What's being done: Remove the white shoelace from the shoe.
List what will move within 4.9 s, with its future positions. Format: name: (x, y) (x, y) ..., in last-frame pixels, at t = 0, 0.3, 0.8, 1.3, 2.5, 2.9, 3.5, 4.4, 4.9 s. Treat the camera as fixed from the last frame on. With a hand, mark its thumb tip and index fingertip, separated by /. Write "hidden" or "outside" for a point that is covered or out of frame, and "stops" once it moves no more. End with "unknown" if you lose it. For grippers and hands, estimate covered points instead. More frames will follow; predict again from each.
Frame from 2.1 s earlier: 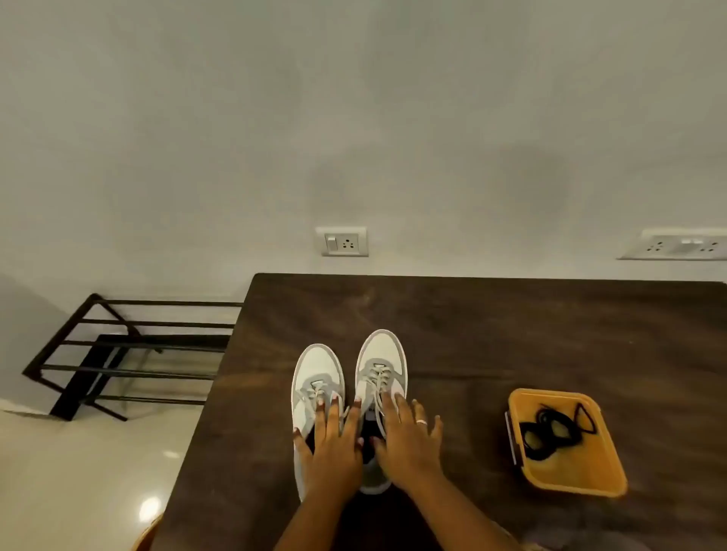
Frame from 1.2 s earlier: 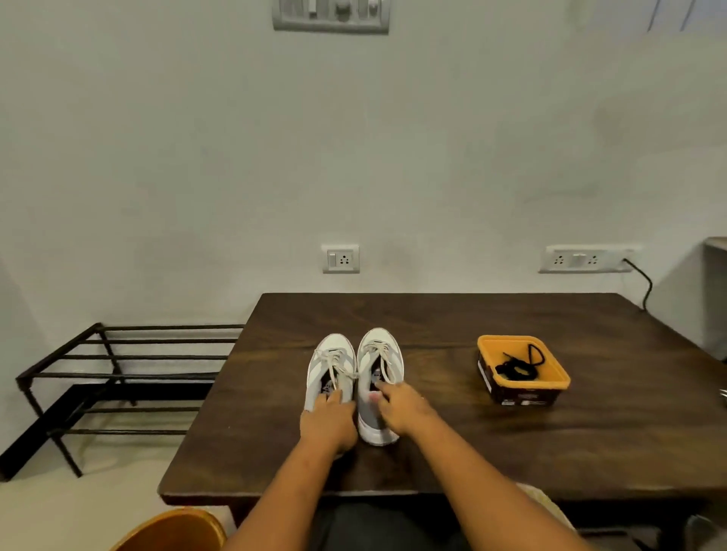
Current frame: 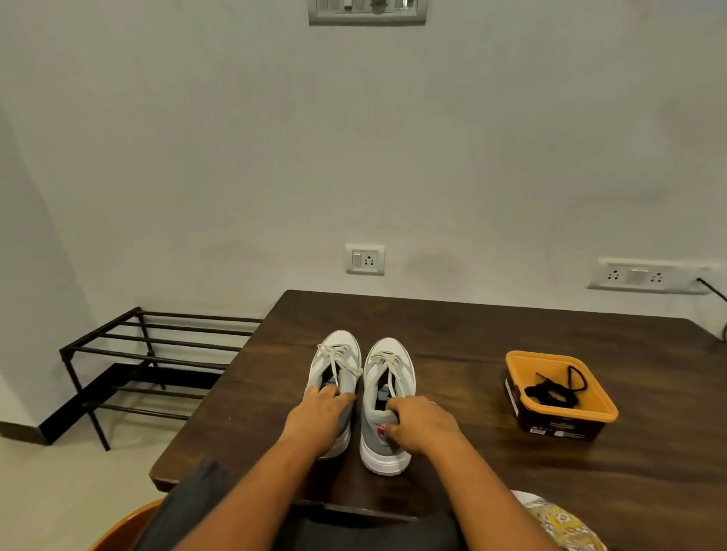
white and grey sneaker: (332, 390) (317, 373) (313, 357) stops
white shoelace: (389, 366) (386, 370) (391, 375) (399, 346) (391, 368) (418, 347) (398, 373) (390, 366) (367, 357)
left hand: (338, 418)/(353, 389) (322, 396)/(335, 376) (377, 365)/(387, 358) (390, 363)/(394, 361) (385, 366)/(388, 358) (378, 364)/(389, 366) (361, 374)/(349, 386) (378, 346)/(384, 351) (340, 326)/(347, 319)
right hand: (383, 426)/(385, 413) (390, 390)/(381, 379) (399, 354)/(398, 361) (418, 286)/(408, 288) (391, 364)/(390, 376) (443, 304)/(435, 318) (425, 359)/(427, 359) (394, 369)/(399, 370) (392, 367)/(398, 372)

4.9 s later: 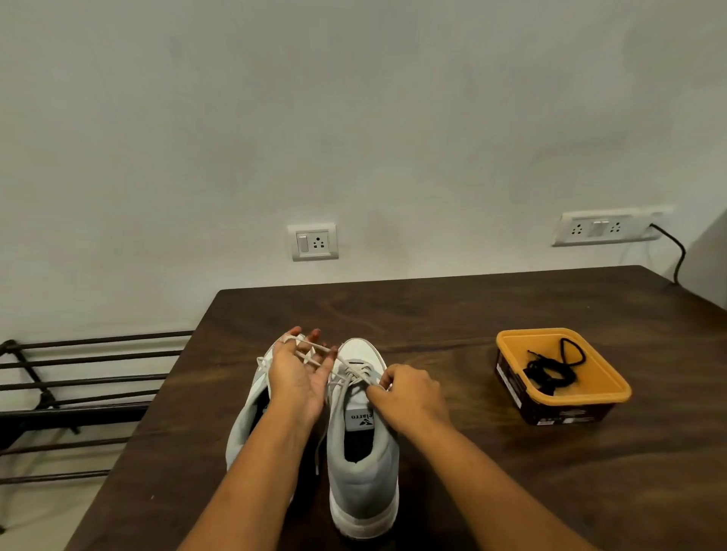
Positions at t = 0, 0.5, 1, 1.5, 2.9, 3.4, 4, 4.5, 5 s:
white shoelace: (336, 370) (325, 373) (342, 390) (344, 390) (368, 383) (346, 375) (332, 369) (354, 378) (327, 377)
left hand: (296, 340)/(305, 330) (265, 348)/(262, 329) (320, 391)/(342, 382) (343, 399)/(336, 390) (353, 367)/(355, 365) (342, 350)/(343, 359) (298, 331)/(307, 330) (360, 369)/(354, 362) (300, 320)/(301, 330)
right hand: (372, 383)/(381, 386) (371, 382)/(378, 388) (375, 377)/(380, 375) (356, 383)/(354, 386) (369, 401)/(369, 388) (374, 378)/(372, 377) (375, 376)/(371, 374) (370, 375)/(370, 374) (368, 370)/(369, 373)

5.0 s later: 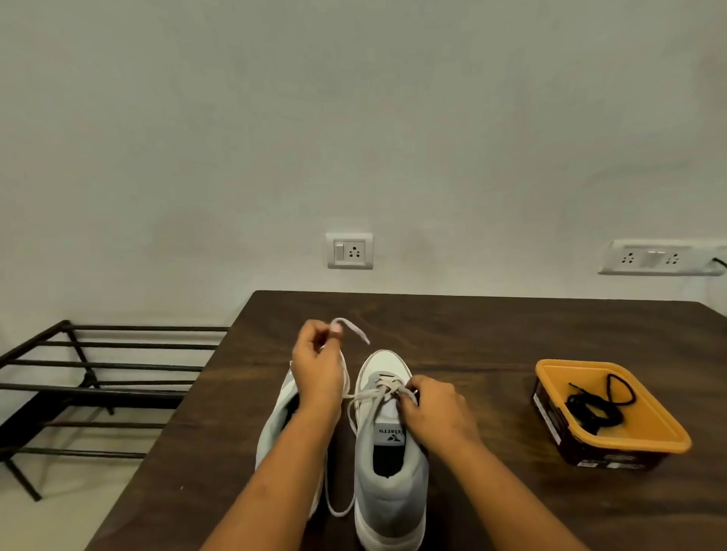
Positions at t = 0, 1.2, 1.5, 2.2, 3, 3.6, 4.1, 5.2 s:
white shoelace: (361, 389) (402, 382) (380, 384) (408, 392) (396, 392) (394, 385) (390, 387) (382, 380)
left hand: (338, 328)/(340, 339) (373, 398)/(374, 387) (376, 387)/(364, 392) (372, 390)/(370, 399) (384, 387)/(387, 378) (377, 371)/(376, 376) (387, 373)/(381, 382) (369, 334)/(376, 340)
right hand: (402, 386)/(402, 389) (432, 377)/(426, 357) (386, 394)/(382, 385) (436, 344)/(425, 350) (391, 403)/(389, 377) (401, 401)/(395, 388) stops

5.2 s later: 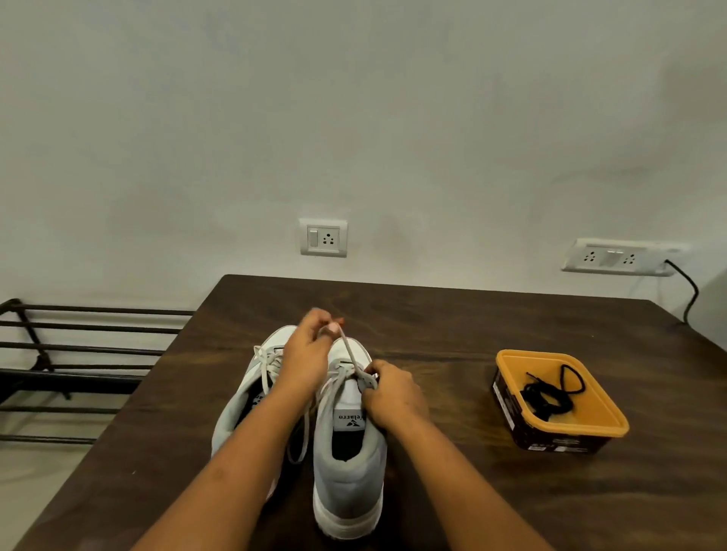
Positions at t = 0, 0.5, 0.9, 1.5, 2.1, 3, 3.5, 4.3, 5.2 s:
white shoelace: (344, 366) (356, 379) (330, 374) (343, 370) (369, 365) (342, 364) (387, 375) (368, 380) (350, 363)
left hand: (333, 319)/(339, 326) (352, 370)/(357, 357) (308, 325)/(316, 331) (329, 361)/(316, 361) (347, 378)/(335, 391) (335, 371)/(337, 374) (330, 370)/(332, 372) (350, 370)/(350, 358) (339, 347)/(340, 342)
right hand: (367, 385)/(360, 372) (365, 385)/(360, 375) (365, 382)/(360, 372) (359, 384)/(345, 369) (387, 341)/(375, 366) (351, 357)/(344, 359) (452, 334)/(444, 324) (351, 374)/(358, 364) (361, 381)/(366, 382)

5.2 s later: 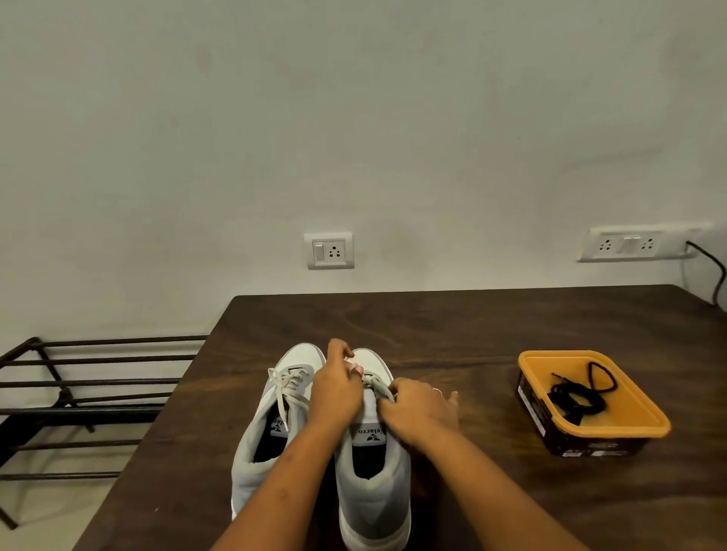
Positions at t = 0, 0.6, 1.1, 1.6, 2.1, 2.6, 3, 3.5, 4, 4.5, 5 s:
white and grey sneaker: (371, 450) (371, 451) (377, 454) (376, 455) (378, 454) (378, 454) (387, 458) stops
white shoelace: (367, 379) (367, 378) (373, 382) (348, 377) (370, 388) (347, 395) (365, 389) (377, 389) (400, 376) (375, 385) (400, 361)
left hand: (354, 363)/(354, 358) (356, 369)/(370, 376) (372, 375)/(370, 368) (338, 345)/(344, 345) (367, 389)/(372, 378) (338, 377)/(327, 396) (359, 391)/(357, 387) (366, 389)/(368, 379) (359, 392)/(367, 383) (367, 381)/(367, 389) (359, 386)/(363, 388)
right hand: (380, 398)/(385, 397) (386, 383)/(393, 391) (387, 383)/(392, 390) (387, 382)/(393, 389) (389, 384)/(391, 390) (389, 384)/(382, 377) (386, 390)/(376, 376) (387, 395)/(382, 394) (425, 362)/(414, 346) (379, 379)/(375, 377) (435, 325)/(428, 321)

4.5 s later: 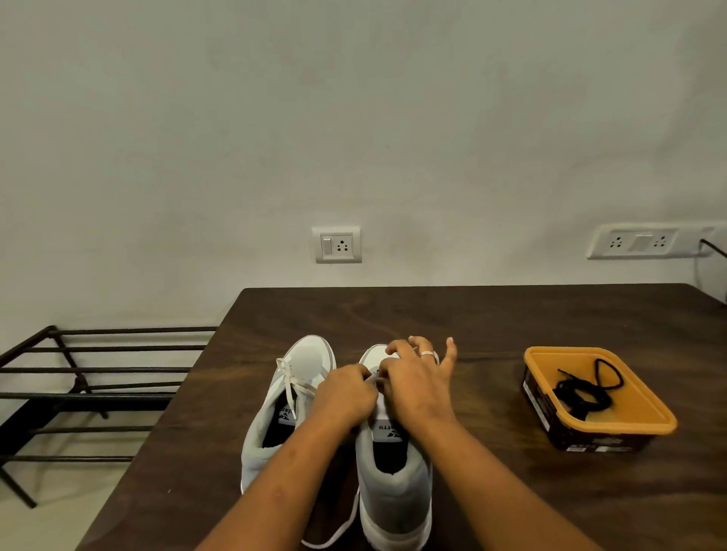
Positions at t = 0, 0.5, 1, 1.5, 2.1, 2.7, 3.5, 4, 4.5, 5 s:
white and grey sneaker: (392, 449) (392, 447) (391, 449) (388, 448) (357, 448) (282, 459) (281, 460) (283, 461) (282, 456) (285, 455)
white shoelace: (381, 377) (406, 353) (383, 379) (414, 370) (357, 378) (357, 378) (302, 385) (334, 388) (311, 388) (336, 390)
left hand: (373, 373)/(373, 381) (365, 377)/(369, 379) (369, 376)/(368, 388) (363, 380)/(362, 386) (331, 384)/(318, 368) (266, 388)/(273, 379) (275, 367)/(271, 391) (262, 383)/(279, 370) stops
right hand: (385, 371)/(381, 369) (441, 319)/(435, 315) (378, 380)/(380, 372) (432, 329)/(424, 329) (367, 404)/(368, 378) (274, 386)/(299, 398) (311, 380)/(298, 382) (354, 362)/(347, 352) (311, 384)/(310, 388) (351, 332)/(340, 330)

